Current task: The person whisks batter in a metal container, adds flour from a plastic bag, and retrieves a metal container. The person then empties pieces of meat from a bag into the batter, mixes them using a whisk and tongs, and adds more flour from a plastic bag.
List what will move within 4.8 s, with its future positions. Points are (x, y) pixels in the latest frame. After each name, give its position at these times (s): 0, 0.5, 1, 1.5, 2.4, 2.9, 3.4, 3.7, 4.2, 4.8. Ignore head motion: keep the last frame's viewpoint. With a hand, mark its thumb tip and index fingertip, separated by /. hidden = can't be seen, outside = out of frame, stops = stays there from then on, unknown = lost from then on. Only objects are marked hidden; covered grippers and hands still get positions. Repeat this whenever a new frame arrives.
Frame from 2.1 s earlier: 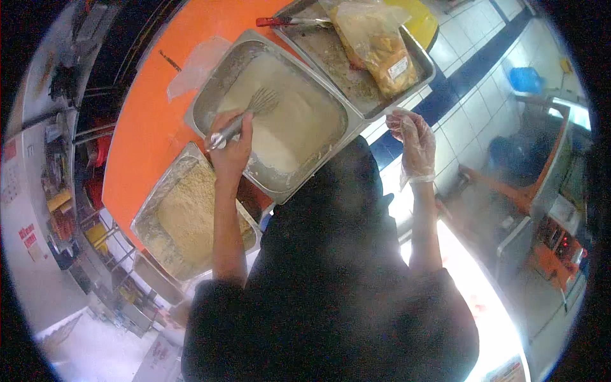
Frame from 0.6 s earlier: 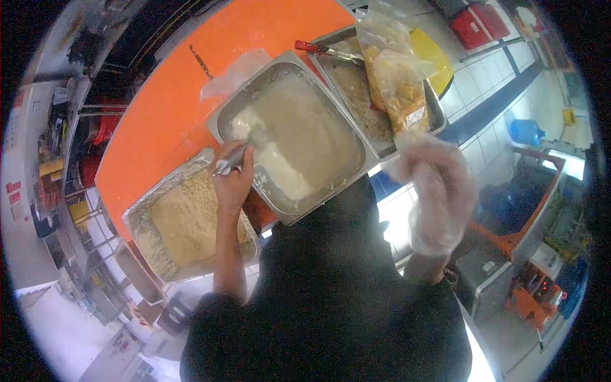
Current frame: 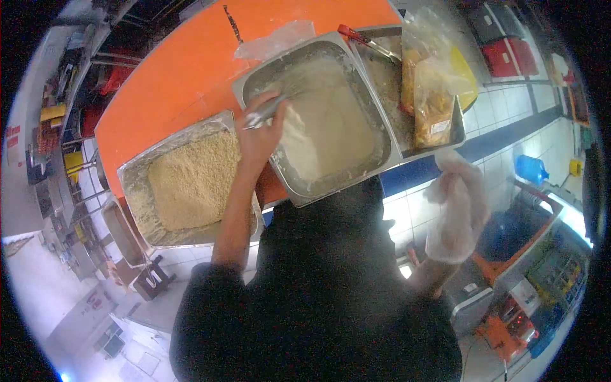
metal wire whisk: (279, 101) (313, 109) (294, 111) (286, 132) (327, 126) (335, 136) (373, 129) (376, 128) (374, 129) (381, 130)
clear plastic bag of flour: (275, 41) (275, 41) (275, 41) (275, 41) (275, 41) (275, 41) (275, 41) (273, 43) (276, 34) (242, 59)
left hand: (284, 103)/(276, 98) (317, 112)/(314, 108) (301, 118)/(297, 111) (292, 130)/(288, 127) (324, 119)/(320, 114) (324, 154)/(327, 125) (263, 62)/(245, 46) (251, 68)/(233, 57) (254, 48)/(250, 42) (190, 43)/(203, 20)
right hand: (460, 181)/(448, 162) (432, 158)/(428, 145) (430, 156)/(427, 144) (438, 162)/(434, 150) (424, 157)/(424, 147) (321, 144)/(334, 121) (385, 131)/(387, 123) (397, 134)/(396, 127) (401, 135)/(398, 128) (392, 135)/(394, 128)

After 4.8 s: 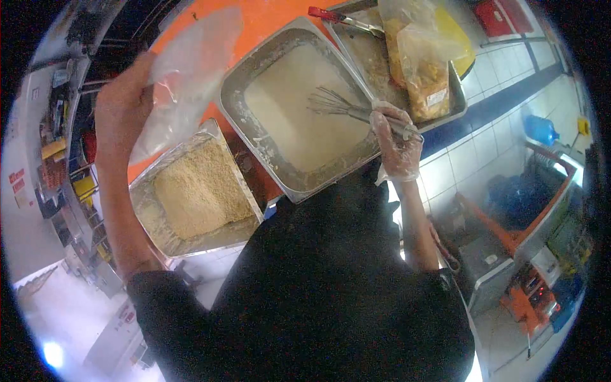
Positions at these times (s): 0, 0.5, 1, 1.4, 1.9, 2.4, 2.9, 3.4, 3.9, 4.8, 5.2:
metal wire whisk: (365, 115) (364, 118) (276, 132) (258, 129) (260, 124) (292, 105) (353, 103) (353, 99) (353, 94) (344, 96) (332, 103)
clear plastic bag of flour: (189, 81) (209, 106) (211, 129) (202, 150) (183, 160) (195, 119) (223, 150) (228, 148) (225, 148) (234, 174) (234, 161)
left hand: (143, 77)/(146, 53) (180, 99)/(173, 99) (169, 136)/(169, 132) (160, 169)/(161, 164) (217, 176)/(201, 162) (232, 168)/(199, 144) (204, 191)/(193, 159) (208, 184)/(191, 150) (197, 191)/(190, 167) (209, 203)/(207, 187) (205, 187)/(206, 163)
right hand: (378, 118)/(380, 109) (371, 119)/(372, 112) (249, 137)/(251, 99) (234, 143)/(234, 121) (231, 131)/(231, 122) (254, 108)/(255, 104) (359, 64)/(361, 75) (367, 60)/(368, 74) (373, 52)/(372, 60) (355, 55)/(359, 57) (327, 60)/(321, 54)

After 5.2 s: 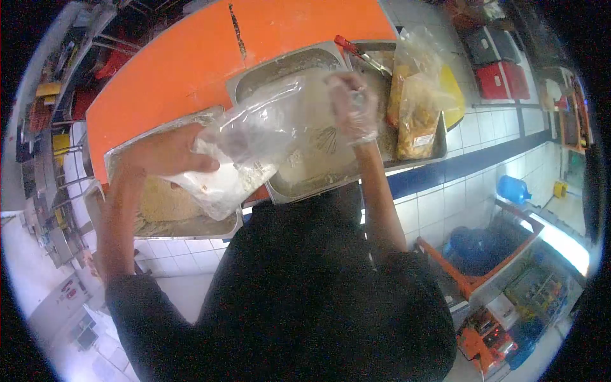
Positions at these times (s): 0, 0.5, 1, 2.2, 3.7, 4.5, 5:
metal wire whisk: (340, 120) (328, 119) (330, 122) (297, 127) (298, 92) hidden hidden
clear plastic bag of flour: (248, 143) (232, 125) (234, 115) (242, 139) (245, 285) (230, 197) (248, 186)
left hand: (210, 161)/(214, 140) (192, 135)/(195, 125) (195, 124)/(191, 124) (241, 172)/(230, 156) (245, 295)/(245, 291) (233, 197)/(236, 195) (264, 194)/(266, 194)
right hand: (348, 84)/(343, 78) (303, 87)/(303, 85) (306, 82)/(308, 79) (266, 105)/(258, 97) (283, 48)/(289, 42) (276, 34)/(263, 25) (267, 98)/(260, 80)

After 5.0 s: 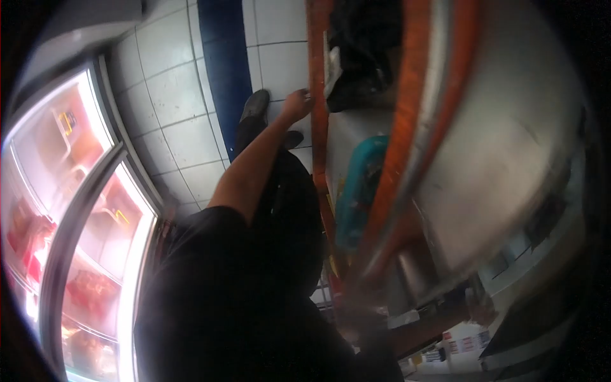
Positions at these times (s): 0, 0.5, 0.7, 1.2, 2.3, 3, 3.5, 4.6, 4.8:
metal wire whisk: hidden (456, 290) (463, 264) (472, 283) (455, 285) (459, 283) (445, 271) (468, 281) (443, 279)
left hand: (314, 97)/(308, 93) (175, 160)/(177, 159) (213, 142)/(216, 135) (297, 123)/(291, 121) (297, 143)/(292, 142) (322, 141)/(312, 140) (318, 147)/(311, 147) (304, 143)/(297, 137) (313, 142)/(305, 138)
right hand: (475, 292)/(484, 294) (475, 301)/(478, 294) (476, 279)/(479, 277) (476, 301)/(478, 297) (473, 288)/(472, 285) (465, 299)/(472, 293) (464, 285)/(463, 283) (482, 290)/(482, 288) (478, 277)/(476, 270)

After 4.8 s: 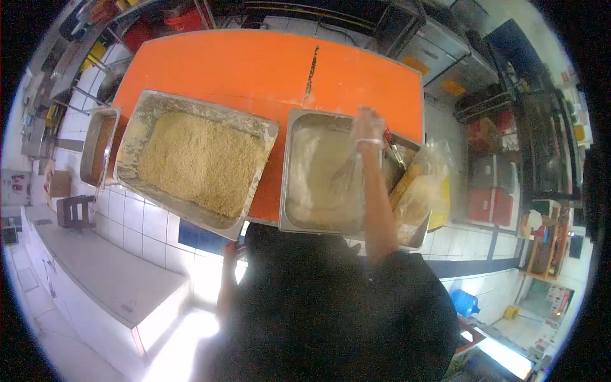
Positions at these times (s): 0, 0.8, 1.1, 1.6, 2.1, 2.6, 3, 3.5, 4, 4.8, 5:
metal wire whisk: (353, 158) (342, 150) (337, 146) (344, 160) (354, 135) (325, 133) (326, 133) (344, 176) (332, 145) (344, 141) (336, 177)
left hand: (234, 240)/(237, 240) (229, 246)/(234, 245) (234, 246)/(238, 247) (232, 245)/(235, 245) (234, 249)/(237, 248) stops
right hand: (362, 105)/(356, 108) (347, 108)/(340, 109) (367, 108)/(359, 104) (364, 110)/(363, 106) (369, 103)/(372, 94) (357, 103)/(346, 95) (355, 89)/(342, 93) (344, 143)/(342, 141) (334, 118)/(336, 123) (380, 126)/(371, 111) (366, 136)/(357, 125)

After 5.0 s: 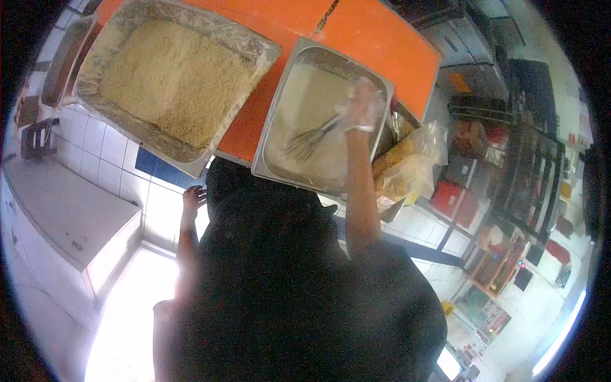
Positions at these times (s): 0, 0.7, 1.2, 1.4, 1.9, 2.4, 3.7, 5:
metal wire whisk: (328, 126) (381, 146) (401, 191) (412, 206) (398, 178) hidden hidden hidden
left hand: (197, 187)/(201, 185) (195, 182)/(198, 182) (195, 178)/(199, 179) (194, 177)/(197, 178) (182, 175)/(185, 178) (150, 190)/(151, 189) unknown
right hand: (377, 94)/(369, 78) (425, 132)/(427, 134) (458, 214)/(445, 213) (461, 246)/(448, 249) (408, 198)/(413, 204) (318, 217)/(328, 213) unknown

